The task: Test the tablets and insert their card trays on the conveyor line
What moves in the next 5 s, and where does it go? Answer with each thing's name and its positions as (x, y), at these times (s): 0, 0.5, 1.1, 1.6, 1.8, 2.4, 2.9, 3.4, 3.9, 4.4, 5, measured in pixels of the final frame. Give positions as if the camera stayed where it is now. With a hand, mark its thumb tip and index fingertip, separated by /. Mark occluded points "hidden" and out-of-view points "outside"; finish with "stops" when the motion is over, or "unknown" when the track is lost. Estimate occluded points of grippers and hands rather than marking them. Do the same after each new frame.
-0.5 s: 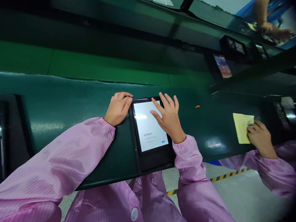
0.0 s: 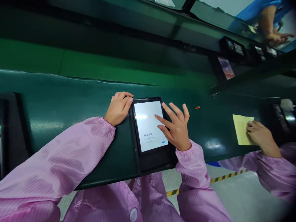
tablet with white setup screen on black pad: (151, 129) (151, 129) (151, 129) (151, 129) (151, 129) (151, 129) (151, 129) (151, 129) (151, 129) (154, 131) (159, 137)
left hand: (132, 99)/(135, 100) (132, 99)/(135, 100) (132, 99)/(135, 100) (132, 99)/(135, 100) (131, 99)/(135, 101) (132, 99)/(134, 101) (132, 99)/(134, 102) (132, 99)/(134, 102) (132, 99)/(134, 103) (130, 96)/(135, 93) (141, 101)/(144, 99)
right hand: (156, 124)/(154, 116) (147, 126)/(147, 113) (158, 145)/(152, 134) (160, 158)/(153, 146) (165, 159)/(156, 144) (161, 163)/(155, 146) (163, 161)/(155, 145) (153, 151)/(152, 129) (160, 136)/(157, 122) (157, 167)/(179, 142) (150, 167)/(181, 144)

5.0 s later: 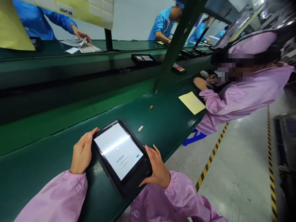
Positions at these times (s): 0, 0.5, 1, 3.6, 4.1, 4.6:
tablet with white setup screen on black pad: (120, 155) (128, 150) (176, 126) (171, 110) stops
tablet with purple-orange wallpaper: hidden hidden outside hidden (84, 180) (106, 161)
black foam pad: outside outside outside outside (111, 163) (124, 151)
left hand: (92, 134)/(99, 129) (94, 123)/(102, 120) (158, 103)/(161, 106) unknown
right hand: (137, 185)/(146, 145) (144, 181)/(154, 141) (188, 144)/(195, 126) outside (122, 179)/(116, 166) (126, 148)/(121, 141)

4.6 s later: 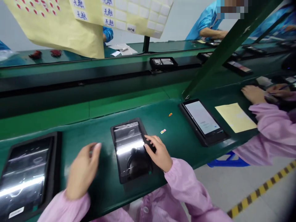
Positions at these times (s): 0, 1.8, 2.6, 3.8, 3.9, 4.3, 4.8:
tablet with purple-orange wallpaper: (131, 151) (127, 134) (125, 128) (111, 147) (111, 147) (99, 153) (95, 153)
black foam pad: (145, 148) (135, 161) stops
small orange card: (170, 115) hidden (149, 119) (132, 113) (128, 115) (118, 118) hidden
left hand: (97, 149)/(97, 150) (109, 124)/(113, 123) (105, 119)/(114, 115) (120, 113)/(122, 113) (111, 111)/(114, 111) (103, 115)/(107, 116) (104, 117)/(107, 117)

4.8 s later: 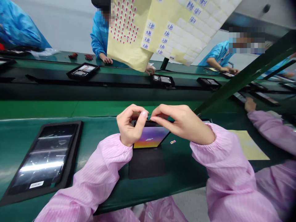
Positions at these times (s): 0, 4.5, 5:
right hand: (152, 120)/(155, 120) (242, 154)/(227, 148) (243, 154)/(227, 148)

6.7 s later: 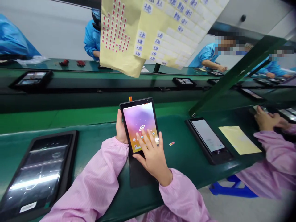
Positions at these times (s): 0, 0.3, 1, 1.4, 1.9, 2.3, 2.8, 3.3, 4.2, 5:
tablet with purple-orange wallpaper: (141, 125) (141, 126) (139, 117) (141, 118) (141, 116) (148, 128) (155, 132) (158, 136) (222, 145) (163, 142)
black foam pad: (140, 173) (140, 173) (140, 173) (140, 173) (140, 173) (140, 173) (140, 173) (140, 173) (140, 173) (157, 158)
small orange card: (130, 99) (130, 98) (121, 100) (117, 98) (115, 97) (135, 99) (144, 109) (154, 108) (178, 106) (179, 144)
left hand: (119, 110)/(139, 110) (119, 109)/(141, 109) (112, 117)/(132, 107) (108, 118)/(130, 103) (106, 117)/(127, 104) (123, 110)/(139, 110) (131, 120)/(139, 124) (132, 125)/(137, 133) (132, 122)/(131, 137) (151, 177)/(131, 150)
right hand: (133, 153)/(136, 133) (136, 163)/(138, 142) (126, 141)/(136, 120) (139, 147)/(139, 126) (122, 162)/(135, 135) (173, 126)/(168, 118) (151, 111)/(149, 111) (152, 114)/(148, 118) (188, 103)/(181, 107) (195, 139)/(200, 134)

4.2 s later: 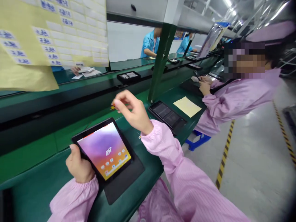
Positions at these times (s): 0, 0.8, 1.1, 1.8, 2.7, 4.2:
tablet with purple-orange wallpaper: (105, 151) (111, 151) (100, 134) (117, 97) stops
black foam pad: (124, 178) (130, 155) (117, 138) (125, 102) stops
small orange card: (113, 107) (147, 134) stops
left hand: (75, 145)/(85, 159) (129, 181)/(97, 170) (118, 158)/(87, 149) (107, 131)/(93, 121) (111, 141)/(99, 131) (106, 141)/(97, 132)
right hand: (115, 103)/(115, 108) (154, 125)/(157, 118) (149, 137)/(150, 129) (181, 115)/(179, 113) (180, 125)/(175, 122) (181, 125)/(177, 121)

